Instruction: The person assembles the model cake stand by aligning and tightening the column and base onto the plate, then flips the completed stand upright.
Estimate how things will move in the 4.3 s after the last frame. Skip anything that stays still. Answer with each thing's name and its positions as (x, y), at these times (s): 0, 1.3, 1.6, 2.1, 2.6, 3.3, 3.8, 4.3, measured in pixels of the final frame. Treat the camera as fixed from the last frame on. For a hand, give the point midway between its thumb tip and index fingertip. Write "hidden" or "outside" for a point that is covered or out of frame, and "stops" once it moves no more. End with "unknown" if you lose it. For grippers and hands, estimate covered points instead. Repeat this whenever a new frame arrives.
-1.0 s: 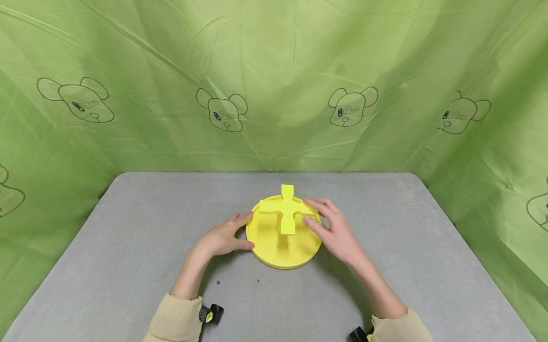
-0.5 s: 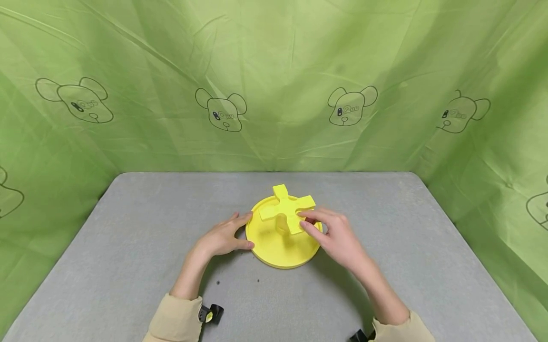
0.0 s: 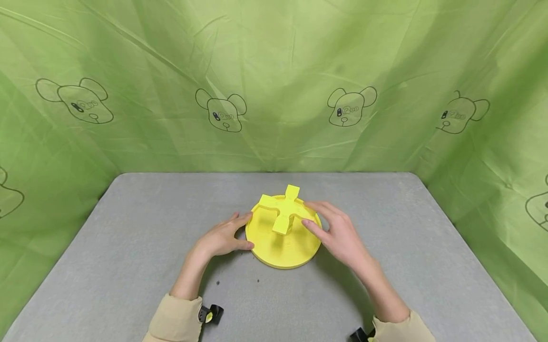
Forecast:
yellow cross-shaped stand base: (287, 207) (288, 207) (288, 207) (288, 207) (288, 207) (290, 187) (291, 178) (294, 178)
yellow round cake stand plate with column: (283, 234) (283, 234) (283, 234) (283, 234) (284, 233) (287, 218) (289, 207) (291, 196)
right hand: (303, 214) (309, 218) (311, 218) (313, 220) (316, 225) (319, 204) (320, 195) (323, 184)

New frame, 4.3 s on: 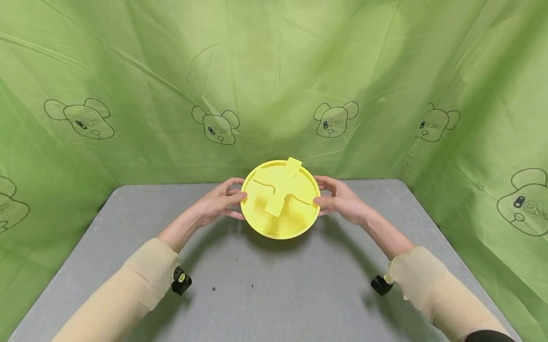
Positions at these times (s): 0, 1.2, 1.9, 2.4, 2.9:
yellow cross-shaped stand base: (284, 185) (284, 214) (284, 229) (281, 232) hidden
yellow round cake stand plate with column: (281, 200) (282, 178) (285, 188) (284, 197) hidden
left hand: (244, 190) (246, 175) (248, 190) (249, 200) unknown
right hand: (311, 190) (316, 179) (318, 189) (316, 199) unknown

